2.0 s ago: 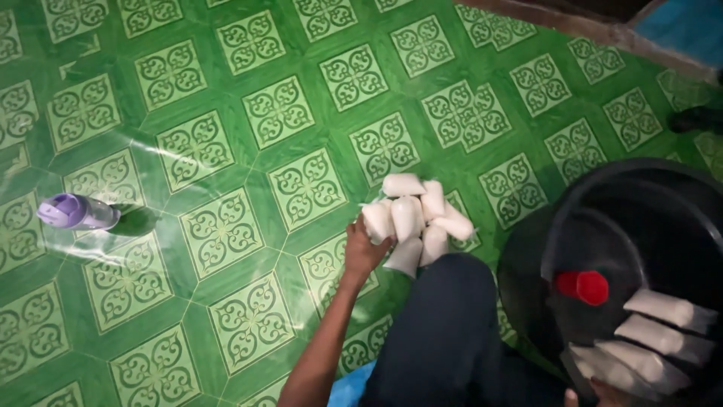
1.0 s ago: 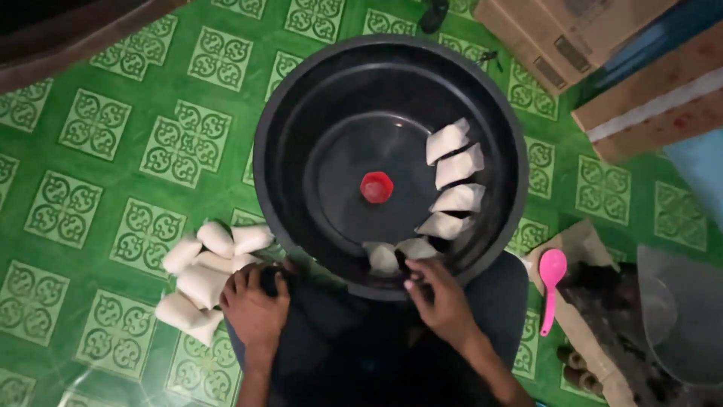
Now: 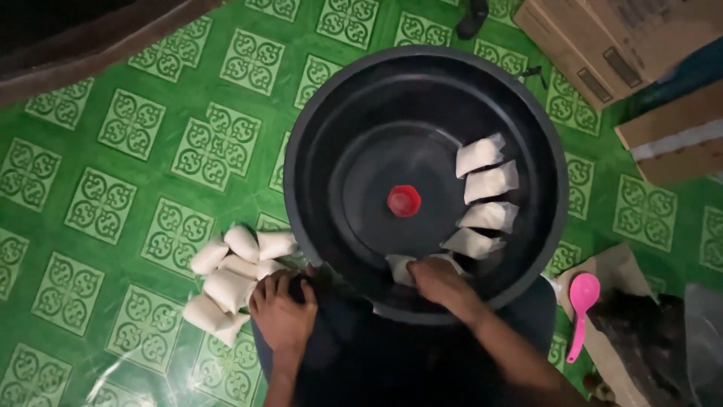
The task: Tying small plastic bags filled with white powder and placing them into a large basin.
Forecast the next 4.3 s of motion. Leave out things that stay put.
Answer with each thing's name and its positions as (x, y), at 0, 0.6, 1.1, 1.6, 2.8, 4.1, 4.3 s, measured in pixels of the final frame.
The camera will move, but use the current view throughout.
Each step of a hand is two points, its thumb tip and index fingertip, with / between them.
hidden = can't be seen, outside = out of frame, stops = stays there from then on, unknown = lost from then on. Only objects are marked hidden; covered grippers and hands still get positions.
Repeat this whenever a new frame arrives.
small plastic bag of white powder: (401, 269) (424, 294) outside outside (471, 322) (455, 317) (449, 325)
left hand: (304, 283)/(292, 272) (389, 336)/(352, 306) outside/(449, 376) outside/(449, 392) (454, 362)/(415, 256) (466, 323)/(453, 299) (473, 340)/(460, 315)
right hand: (418, 279)/(418, 279) (452, 303)/(455, 301) outside outside (492, 310)/(504, 308) (485, 312)/(486, 267) (452, 297)/(483, 298)

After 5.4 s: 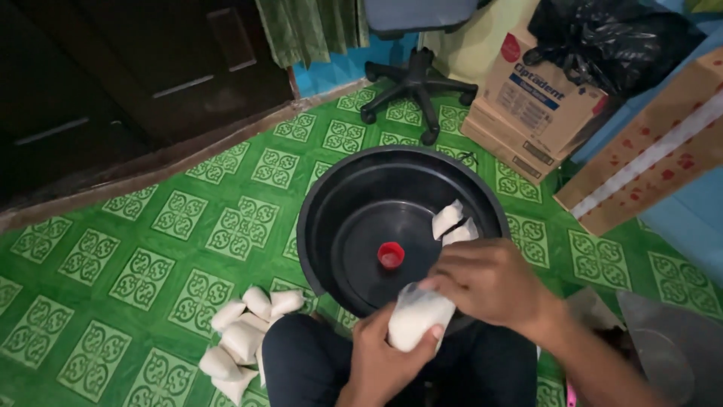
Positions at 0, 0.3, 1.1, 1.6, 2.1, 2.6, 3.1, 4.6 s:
small plastic bag of white powder: (418, 318) (404, 302) (409, 316) (413, 322) (413, 331) (413, 329) (415, 331) (398, 321)
left hand: (432, 334)/(416, 314) (418, 312)/(398, 289) (419, 354)/(407, 279) (435, 358)/(418, 310) (436, 363)/(419, 318) (437, 361)/(418, 319) (439, 363)/(422, 315) (419, 332)/(407, 317)
right hand: (427, 281)/(434, 279) (484, 270)/(452, 249) (434, 307)/(404, 301) (424, 318)/(410, 294) (413, 296)/(386, 305) (425, 315)/(407, 309) (418, 311)/(414, 309) (433, 301)/(410, 280)

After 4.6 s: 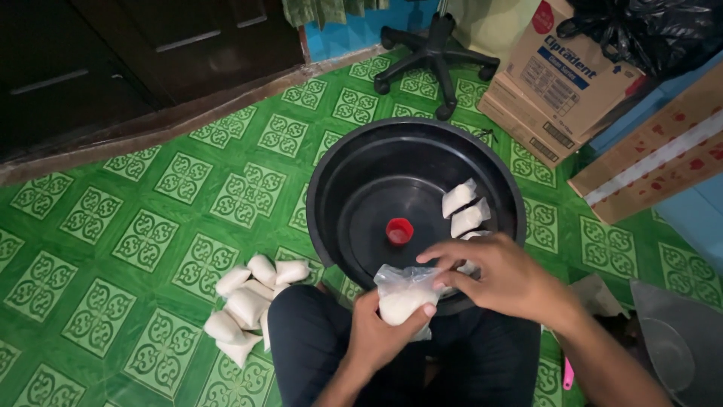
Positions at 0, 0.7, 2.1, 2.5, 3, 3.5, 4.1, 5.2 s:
small plastic bag of white powder: (407, 300) (406, 315) (404, 306) (399, 300) (395, 305) (398, 306) stops
left hand: (427, 312)/(415, 296) (434, 326)/(423, 313) (394, 293)/(396, 290) (393, 292)/(398, 294) (381, 302)/(385, 296) (389, 299)/(382, 294) (383, 301)/(379, 301) (389, 293)/(387, 300)
right hand: (446, 281)/(423, 259) (387, 292)/(431, 285) (390, 291)/(414, 286) (403, 292)/(411, 284) (411, 293)/(408, 295) (403, 295)/(406, 299) (409, 303)/(417, 293) (420, 304)/(430, 302)

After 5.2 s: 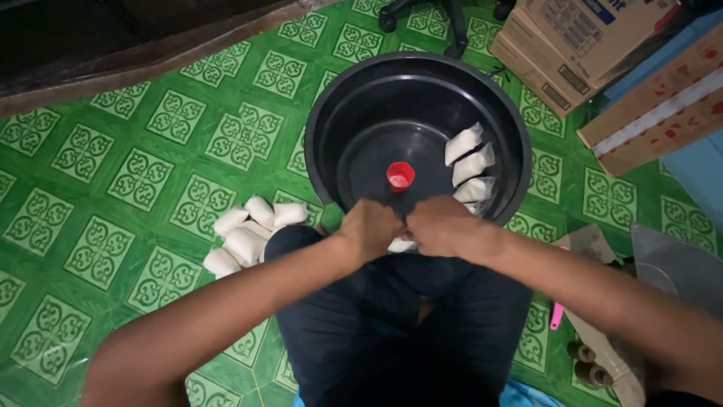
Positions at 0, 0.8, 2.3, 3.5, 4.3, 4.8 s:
small plastic bag of white powder: (401, 243) (405, 265) (407, 261) hidden (488, 281) (422, 250)
left hand: (387, 230)/(384, 236) (393, 256)/(382, 259) (410, 245)/(409, 267) (449, 218)/(436, 219) (461, 265)/(461, 255) (427, 244)/(389, 250)
right hand: (418, 239)/(429, 237) (415, 246)/(434, 255) (415, 246)/(430, 268) (433, 247)/(439, 241) (475, 218)/(486, 219) (461, 238)/(461, 232)

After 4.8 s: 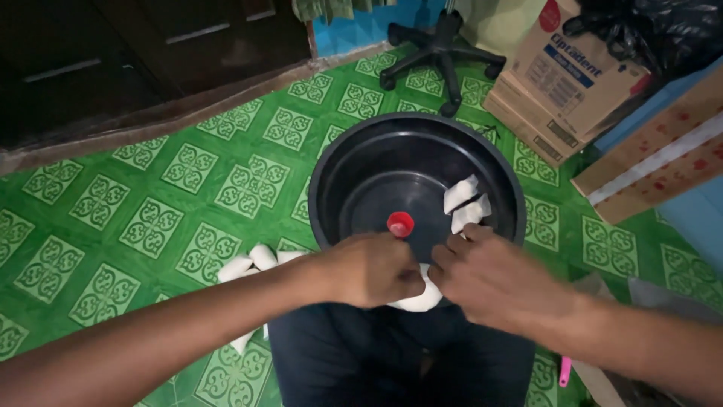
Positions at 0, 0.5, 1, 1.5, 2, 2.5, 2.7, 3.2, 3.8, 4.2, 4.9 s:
small plastic bag of white powder: (420, 294) (399, 283) (483, 321) (407, 268) (396, 286) (402, 288) (400, 289) (402, 290) (399, 291) (398, 290) (393, 287)
left hand: (424, 289)/(390, 293) (416, 267)/(391, 270) (430, 292)/(410, 293) (394, 270)/(382, 277) (383, 275)/(394, 292) (398, 287)/(399, 282) (392, 283)/(398, 277) (402, 285)/(401, 279) (400, 285)/(384, 261) (392, 282)/(379, 263) (396, 283)/(393, 267)
right hand: (456, 283)/(456, 278) (415, 277)/(415, 290) (410, 271)/(413, 267) (422, 262)/(429, 268) (413, 271)/(417, 292) (412, 280)/(405, 281) (407, 280)/(404, 279) (406, 277)/(406, 273) (399, 279)/(397, 272) (404, 275)/(397, 279) (406, 275)/(409, 285)

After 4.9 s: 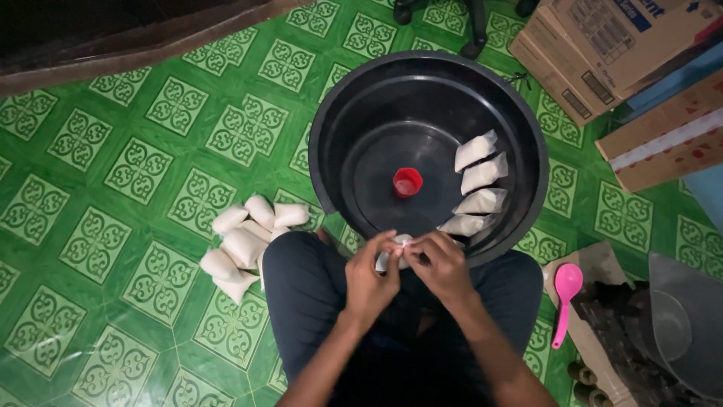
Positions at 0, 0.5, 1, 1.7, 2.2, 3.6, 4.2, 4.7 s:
small plastic bag of white powder: (395, 253) (397, 252) (397, 251) (398, 253) (403, 256) stops
left hand: (399, 249)/(397, 233) (397, 239)/(394, 241) (395, 250)/(384, 232) (388, 247)/(394, 249) (398, 247)/(403, 247) (407, 250)/(398, 210) (402, 247)/(385, 203) (404, 253)/(390, 212)

